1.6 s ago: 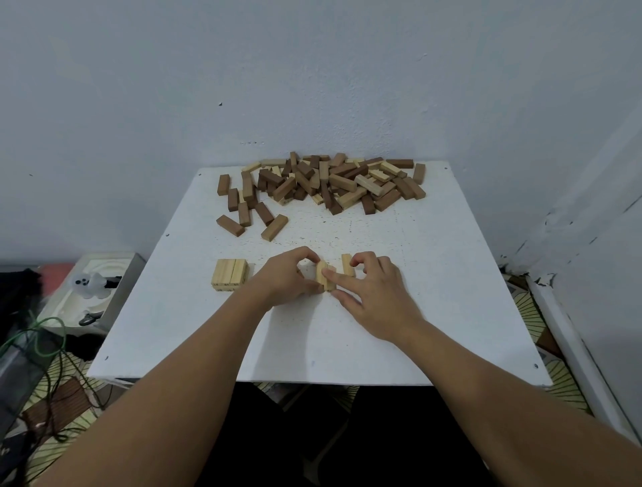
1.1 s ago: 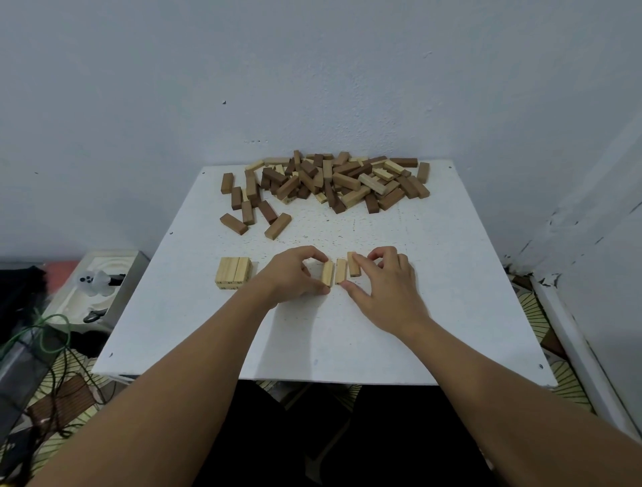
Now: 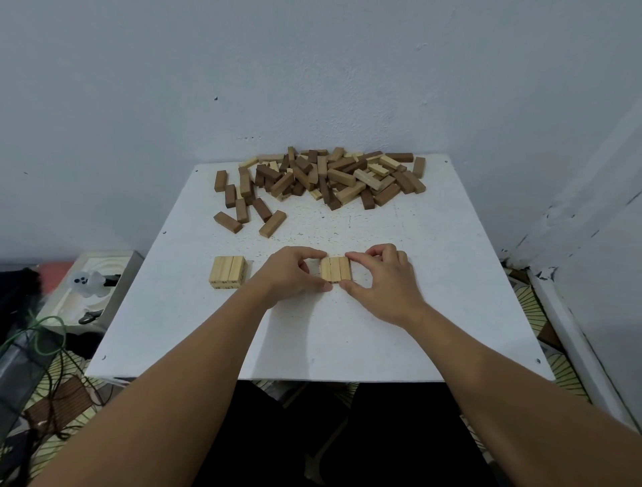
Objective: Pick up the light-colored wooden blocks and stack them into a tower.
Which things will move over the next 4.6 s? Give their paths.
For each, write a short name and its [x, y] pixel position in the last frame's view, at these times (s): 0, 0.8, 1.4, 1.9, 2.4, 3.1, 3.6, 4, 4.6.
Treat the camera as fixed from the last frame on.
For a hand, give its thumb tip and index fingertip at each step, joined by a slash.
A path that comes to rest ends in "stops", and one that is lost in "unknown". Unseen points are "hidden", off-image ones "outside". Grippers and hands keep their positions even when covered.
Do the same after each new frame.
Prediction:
light wooden block: [345, 268] [345, 271] [344, 270] [341, 266] [335, 262] stops
left hand: [332, 284]/[326, 253] [332, 284]/[331, 255] [332, 282]/[332, 256] [321, 281]/[322, 264] [332, 281]/[329, 251] [324, 283]/[320, 257] [321, 286]/[314, 276] [322, 285]/[316, 276] [322, 281]/[317, 241]
right hand: [342, 278]/[350, 248] [338, 282]/[340, 252] [337, 282]/[339, 252] [342, 280]/[347, 264] [336, 282]/[341, 251] [337, 286]/[347, 272] [338, 285]/[350, 275] [338, 285]/[350, 274] [339, 282]/[350, 246]

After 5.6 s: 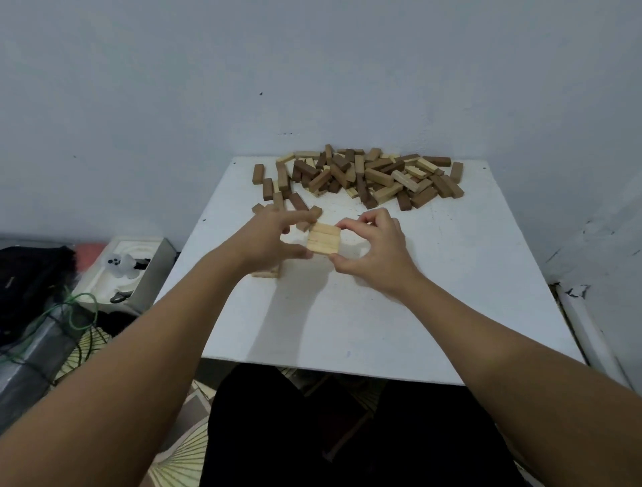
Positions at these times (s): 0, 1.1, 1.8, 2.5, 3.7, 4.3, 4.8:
light wooden block: [322, 248] [261, 261] stops
light wooden block: [324, 238] [263, 253] stops
light wooden block: [326, 229] [265, 246] stops
left hand: [315, 252]/[320, 221] [252, 267]/[255, 241] [250, 274]/[252, 240] [249, 274]/[251, 249] [233, 261]/[239, 241] [268, 182]/[273, 177] [279, 188]/[276, 174]
right hand: [329, 256]/[336, 226] [270, 270]/[273, 241] [271, 272]/[278, 237] [270, 271]/[279, 238] [284, 245]/[285, 243] [294, 183]/[287, 172] [293, 174]/[298, 173]

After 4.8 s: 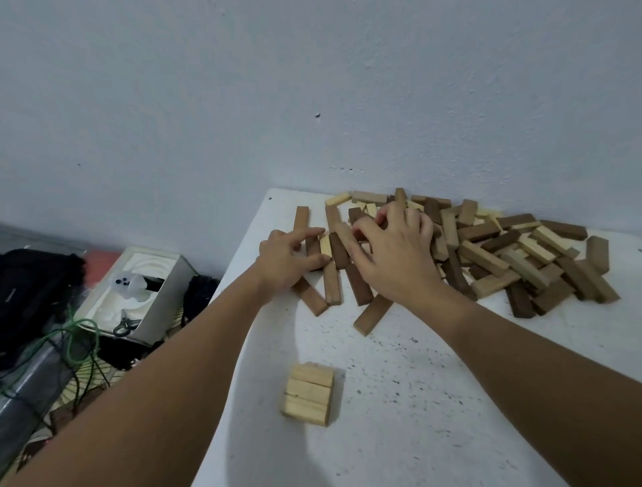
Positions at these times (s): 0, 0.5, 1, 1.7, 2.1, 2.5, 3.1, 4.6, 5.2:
light wooden block: [325, 245] [325, 245] [321, 242] [320, 243] [335, 241] [413, 302] [478, 480] outside outside
pair of light wooden blocks: hidden hidden [351, 230] [347, 233] [378, 233] [458, 318] [499, 454] outside outside
left hand: [329, 252]/[326, 229] [332, 251]/[325, 230] [326, 250]/[320, 225] [327, 252]/[321, 228] [345, 256]/[338, 224] [415, 320]/[414, 276] outside/[473, 439] outside/[472, 455] outside/[486, 468]
right hand: [354, 239]/[359, 234] [363, 228]/[359, 222] [356, 239]/[345, 222] [347, 241]/[343, 223] [370, 238]/[371, 218] [448, 322]/[452, 304] [515, 460]/[504, 424] outside/[506, 462] outside/[499, 454]

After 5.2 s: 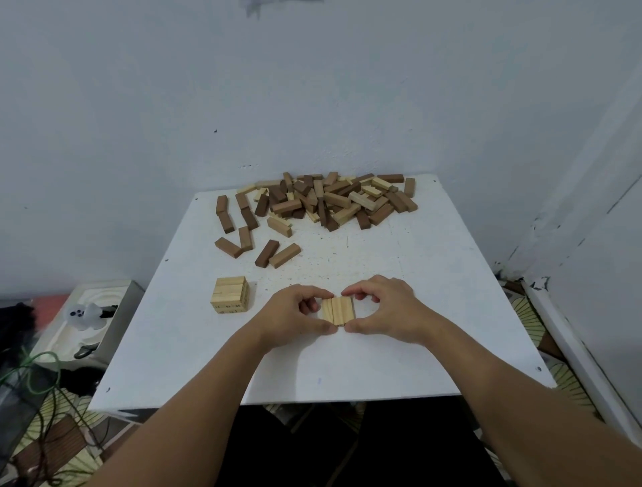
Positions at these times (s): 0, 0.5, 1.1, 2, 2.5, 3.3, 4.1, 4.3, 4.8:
light wooden block: [328, 311] [328, 311] [307, 290] [214, 281] [218, 285] [218, 288] [217, 287] [217, 287] hidden
pair of light wooden blocks: [343, 310] [342, 310] [322, 288] [231, 280] [234, 284] [234, 287] stops
left hand: [337, 327]/[336, 297] [337, 326]/[336, 296] [317, 305]/[316, 272] [217, 295]/[223, 269] [221, 302]/[226, 272] [211, 311]/[222, 277] [207, 312]/[219, 273] [191, 292]/[198, 260] [287, 234]/[286, 229]
right hand: [344, 323]/[343, 289] [343, 320]/[341, 287] [321, 305]/[317, 273] [228, 296]/[226, 269] [229, 300]/[230, 271] [231, 305]/[234, 273] [230, 290]/[235, 268] [262, 258]/[253, 255] [336, 243]/[325, 238]

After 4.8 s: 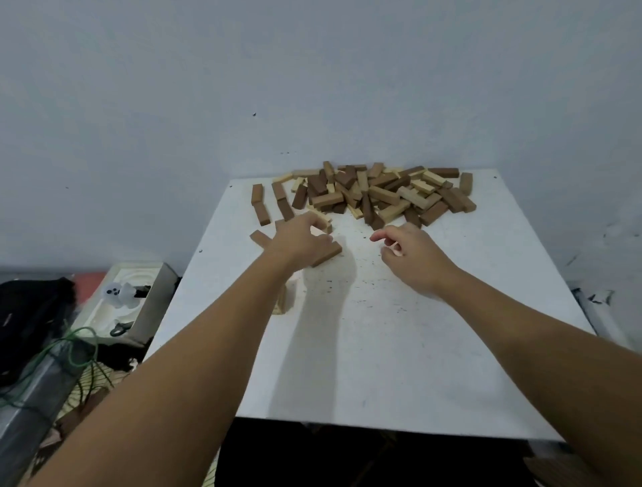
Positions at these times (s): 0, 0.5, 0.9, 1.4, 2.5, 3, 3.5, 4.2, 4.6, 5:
light wooden block: hidden [332, 186] [332, 186] [332, 186] [333, 190] [332, 196] [331, 202] [345, 258] [355, 268] [357, 269]
light wooden block: hidden [326, 218] [344, 226] [353, 230] [357, 239] [356, 235] [351, 238] [362, 257] [366, 268] [367, 270]
light wooden block: [355, 212] [355, 212] [354, 209] [356, 210] [360, 221] [362, 224] [360, 224] [372, 241] [376, 252] [378, 270]
left hand: [331, 233]/[329, 228] [324, 239]/[321, 214] [336, 232]/[342, 220] [334, 231]/[350, 220] [334, 203]/[334, 204] [334, 211]/[331, 190] [341, 214]/[330, 190] [357, 270]/[343, 244] [371, 286]/[357, 251] [373, 283]/[362, 255]
right hand: [384, 246]/[371, 239] [363, 223]/[359, 206] [363, 223]/[369, 212] [375, 228]/[363, 216] [352, 244]/[351, 232] [351, 242]/[359, 218] [357, 242]/[358, 230] [367, 259]/[364, 252] [375, 259]/[376, 236] [378, 259]/[371, 252]

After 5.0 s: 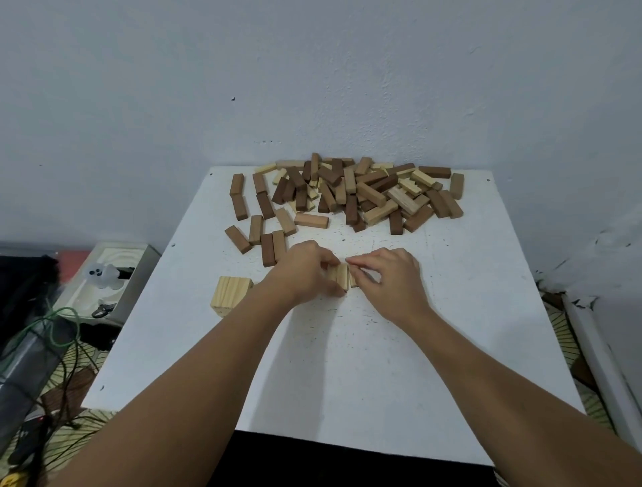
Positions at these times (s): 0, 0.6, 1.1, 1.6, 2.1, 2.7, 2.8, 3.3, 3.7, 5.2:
light wooden block: [332, 274] [341, 308] [338, 308] [345, 298] [347, 296] [346, 298] [346, 298] [345, 298] [347, 298] [327, 281]
light wooden block: [342, 276] [350, 309] [348, 309] [347, 307] [346, 303] [347, 304] [346, 305] [346, 305] [347, 305] [327, 288]
light wooden block: [353, 277] [357, 314] [358, 313] [350, 316] [346, 313] [347, 314] [347, 314] [346, 314] [348, 314] [326, 299]
left hand: [346, 291]/[338, 259] [340, 316]/[352, 281] [363, 332]/[336, 295] [337, 315]/[341, 277] [338, 318]/[335, 286] [337, 327]/[324, 301] [335, 327]/[320, 304] [335, 326]/[324, 323] [337, 327]/[327, 322] [314, 303]/[320, 264]
right hand: [353, 265]/[347, 257] [356, 302]/[361, 284] [365, 312]/[365, 292] [356, 319]/[363, 293] [350, 318]/[364, 293] [352, 322]/[369, 307] [351, 321]/[369, 307] [352, 321]/[366, 311] [353, 321]/[369, 309] [329, 312]/[340, 275]

